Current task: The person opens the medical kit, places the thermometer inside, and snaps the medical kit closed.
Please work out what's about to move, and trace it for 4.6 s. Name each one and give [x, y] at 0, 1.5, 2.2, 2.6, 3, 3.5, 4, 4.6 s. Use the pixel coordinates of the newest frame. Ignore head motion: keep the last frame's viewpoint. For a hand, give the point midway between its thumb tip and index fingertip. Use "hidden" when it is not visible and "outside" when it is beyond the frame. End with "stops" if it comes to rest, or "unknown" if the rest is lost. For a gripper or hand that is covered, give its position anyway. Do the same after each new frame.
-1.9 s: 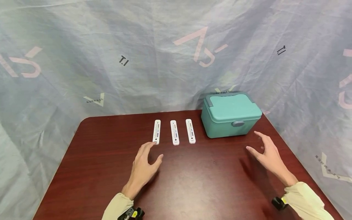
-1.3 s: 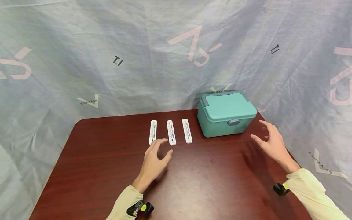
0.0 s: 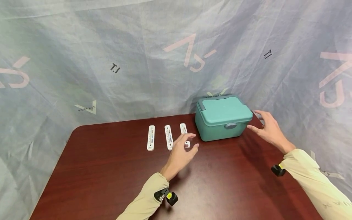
left hand: [198, 140] [217, 132] [224, 131] [227, 129] [228, 130] [228, 126] stops
right hand: [252, 119] [245, 116] stops

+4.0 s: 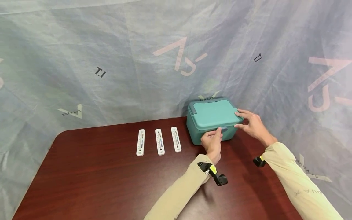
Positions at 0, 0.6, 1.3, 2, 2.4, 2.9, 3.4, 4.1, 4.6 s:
left hand: [221, 130] [220, 130] [222, 130] [222, 132] [222, 134] [220, 136] [211, 136] [201, 124] [201, 126]

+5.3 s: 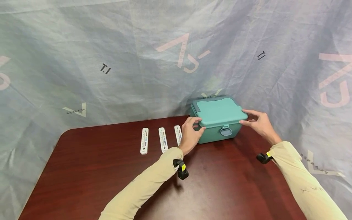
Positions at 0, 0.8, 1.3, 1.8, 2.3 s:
left hand: [205, 124] [206, 121] [205, 118] stops
right hand: [242, 116] [244, 112] [246, 110] stops

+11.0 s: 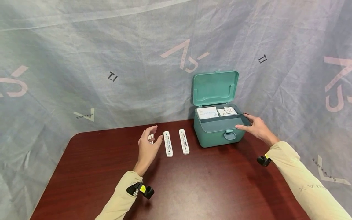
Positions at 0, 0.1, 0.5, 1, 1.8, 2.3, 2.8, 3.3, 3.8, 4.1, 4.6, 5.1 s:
thermometer in white case: [150, 143] [150, 143] [150, 143] [150, 143] [150, 143] [149, 143] [150, 143] [149, 144] [150, 144] [153, 141] [160, 136] [168, 132]
left hand: [160, 131] [158, 133] [153, 137] [150, 142] [148, 149] [150, 150] [148, 151] [146, 152] [146, 150] [149, 148] [154, 143] [160, 138]

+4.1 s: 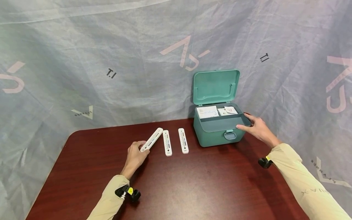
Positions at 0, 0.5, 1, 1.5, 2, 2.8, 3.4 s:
thermometer in white case: [152, 140] [159, 135] [166, 131] [172, 128] [176, 126] [184, 122] [192, 120]
left hand: [147, 147] [152, 142] [159, 137] [164, 134] [168, 131] [176, 127] [184, 123]

